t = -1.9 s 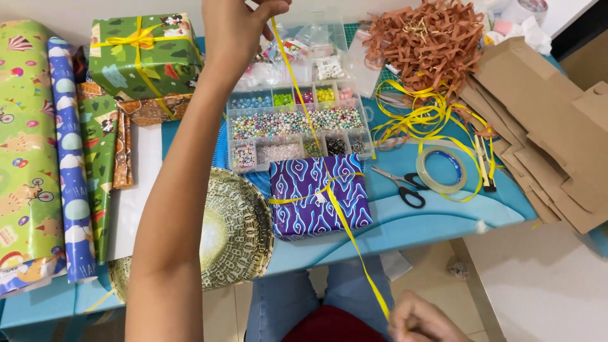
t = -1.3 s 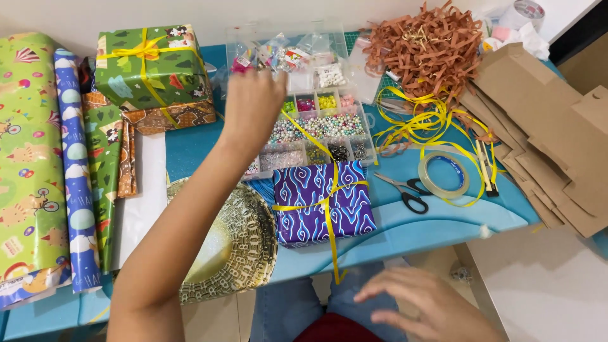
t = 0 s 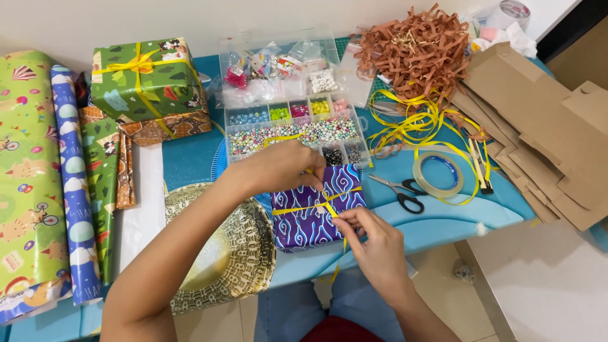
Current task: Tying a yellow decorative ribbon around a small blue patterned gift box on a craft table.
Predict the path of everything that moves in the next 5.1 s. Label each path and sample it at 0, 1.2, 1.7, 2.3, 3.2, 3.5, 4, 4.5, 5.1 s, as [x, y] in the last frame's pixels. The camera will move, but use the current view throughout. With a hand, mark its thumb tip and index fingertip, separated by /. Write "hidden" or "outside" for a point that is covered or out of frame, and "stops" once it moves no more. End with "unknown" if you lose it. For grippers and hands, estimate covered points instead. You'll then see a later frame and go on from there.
blue patterned gift box: [318, 207] [321, 215] [318, 216] [317, 216] [319, 226] [318, 226] [318, 228] [327, 234] [330, 212]
yellow ribbon length: [327, 203] [324, 204] [321, 207] [320, 208] [322, 217] [318, 215] [318, 218] [323, 248] [325, 212]
left hand: [320, 190]/[314, 185] [290, 185]/[305, 180] [300, 183]/[306, 177] [298, 182]/[300, 184] [289, 196]/[281, 208] [284, 206]/[274, 216] [285, 207]/[281, 219] [280, 224]/[282, 236] [283, 217]/[288, 218]
right hand: [336, 222]/[339, 223] [345, 252]/[352, 244] [337, 261]/[347, 257] [337, 262]/[347, 255] [365, 241]/[357, 254] [357, 256]/[352, 262] [352, 257]/[346, 250] [365, 250]/[360, 243] [366, 204]/[365, 205]

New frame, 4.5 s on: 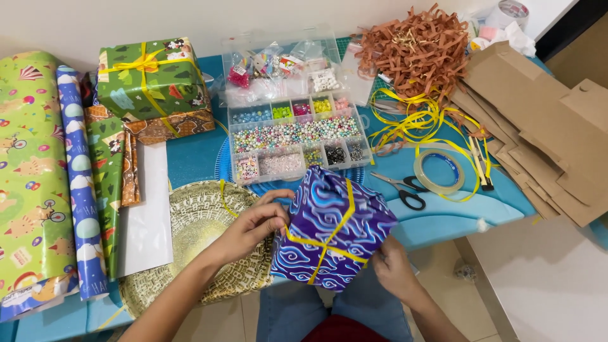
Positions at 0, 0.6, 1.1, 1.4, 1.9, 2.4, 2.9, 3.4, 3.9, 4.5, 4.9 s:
blue patterned gift box: [331, 230] [333, 208] [325, 213] [325, 213] [325, 213] [325, 213] [325, 213] [325, 213] [333, 218] [338, 222] [336, 230]
yellow ribbon length: [326, 245] [328, 209] [326, 209] [321, 208] [326, 187] [328, 186] [325, 191] [324, 187] [328, 212] [331, 216] [330, 223]
left hand: [284, 220]/[286, 232] [286, 214]/[291, 215] [287, 199]/[277, 211] [300, 192]/[298, 209] [324, 191]/[329, 184] [337, 189]/[314, 160] [323, 188]/[314, 156] [323, 183]/[325, 177] [265, 222]/[264, 221] [272, 224]/[280, 228] [318, 218]/[320, 218]
right hand: [368, 248]/[362, 240] [368, 201]/[368, 202] [370, 189]/[375, 203] [367, 191]/[364, 203] [367, 173]/[342, 176] [340, 186]/[337, 181] [352, 178]/[335, 187] [349, 181]/[333, 178] [388, 199]/[382, 200] [393, 194]/[383, 199] [385, 201]/[376, 214]

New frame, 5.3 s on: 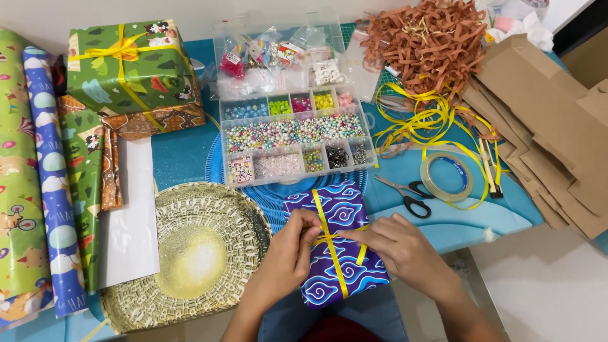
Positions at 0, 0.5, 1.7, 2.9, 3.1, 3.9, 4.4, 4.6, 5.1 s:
left hand: [316, 230]/[317, 231] [280, 210]/[281, 201] [324, 235]/[321, 234] [339, 236]/[341, 234] [336, 233]/[342, 227] [316, 239]/[308, 227] [308, 243]/[302, 237] [304, 243]/[301, 240] [327, 248]/[329, 248]
right hand: [369, 239]/[343, 233] [368, 249]/[339, 234] [364, 250]/[339, 234] [362, 250]/[343, 239] [366, 248]/[338, 237] [365, 251]/[337, 235] [371, 247]/[338, 235] [372, 247]/[338, 235] [366, 249]/[340, 236]

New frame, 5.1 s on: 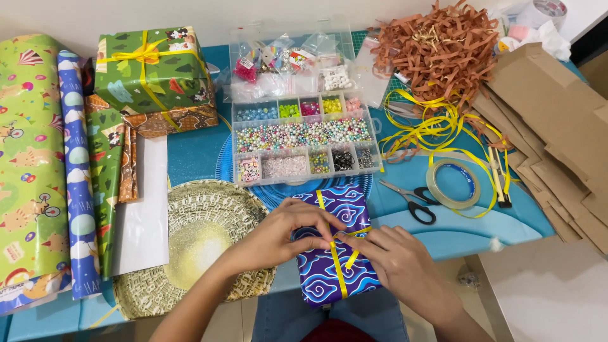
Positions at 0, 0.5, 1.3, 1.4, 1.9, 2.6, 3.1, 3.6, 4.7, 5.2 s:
left hand: [329, 246]/[332, 246] [337, 244]/[338, 245] [332, 239]/[333, 243] [332, 238]/[334, 242] [334, 240]/[334, 243] [333, 243]/[336, 242] [336, 240]/[329, 237] [338, 238]/[319, 225] [340, 243]/[321, 227] [338, 245]/[325, 228]
right hand: [369, 251]/[344, 237] [367, 253]/[345, 239] [398, 196]/[394, 185] [372, 237]/[370, 225] [380, 254]/[374, 235] [349, 239]/[343, 239] [342, 231]/[337, 226] [343, 233]/[337, 225] [346, 239]/[340, 233] [337, 249]/[348, 241]

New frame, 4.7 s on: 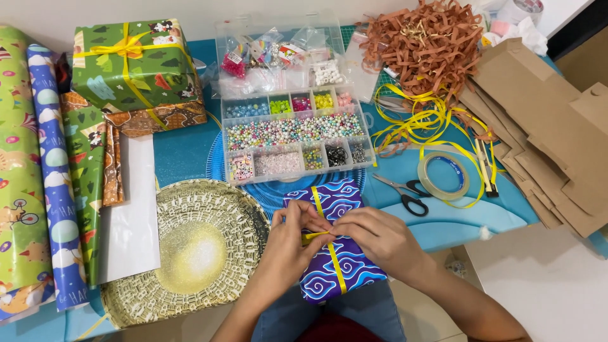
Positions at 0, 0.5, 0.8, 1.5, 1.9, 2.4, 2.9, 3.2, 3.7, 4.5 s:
blue patterned gift box: [335, 240] [335, 240] [335, 240] [335, 240] [335, 240] [335, 240] [335, 240] [335, 240] [335, 240] [321, 247]
yellow ribbon length: [328, 235] [328, 237] [330, 238] [331, 235] [329, 232] [329, 234] [329, 234] [330, 237] [330, 233] [320, 247]
left hand: [336, 238]/[317, 223] [334, 240]/[320, 224] [329, 232]/[321, 218] [329, 229]/[312, 220] [318, 220]/[302, 217] [299, 205]/[291, 201] [331, 221]/[323, 214] [328, 213]/[325, 214] [317, 210]/[311, 213] [304, 294]/[279, 237]
right hand: [342, 233]/[336, 228] [333, 244]/[343, 235] [332, 256]/[338, 238] [346, 244]/[343, 241] [352, 248]/[353, 245] [358, 258]/[358, 239] [336, 253]/[346, 244] [336, 257]/[347, 247] [339, 259]/[349, 250] [371, 227]/[380, 200]

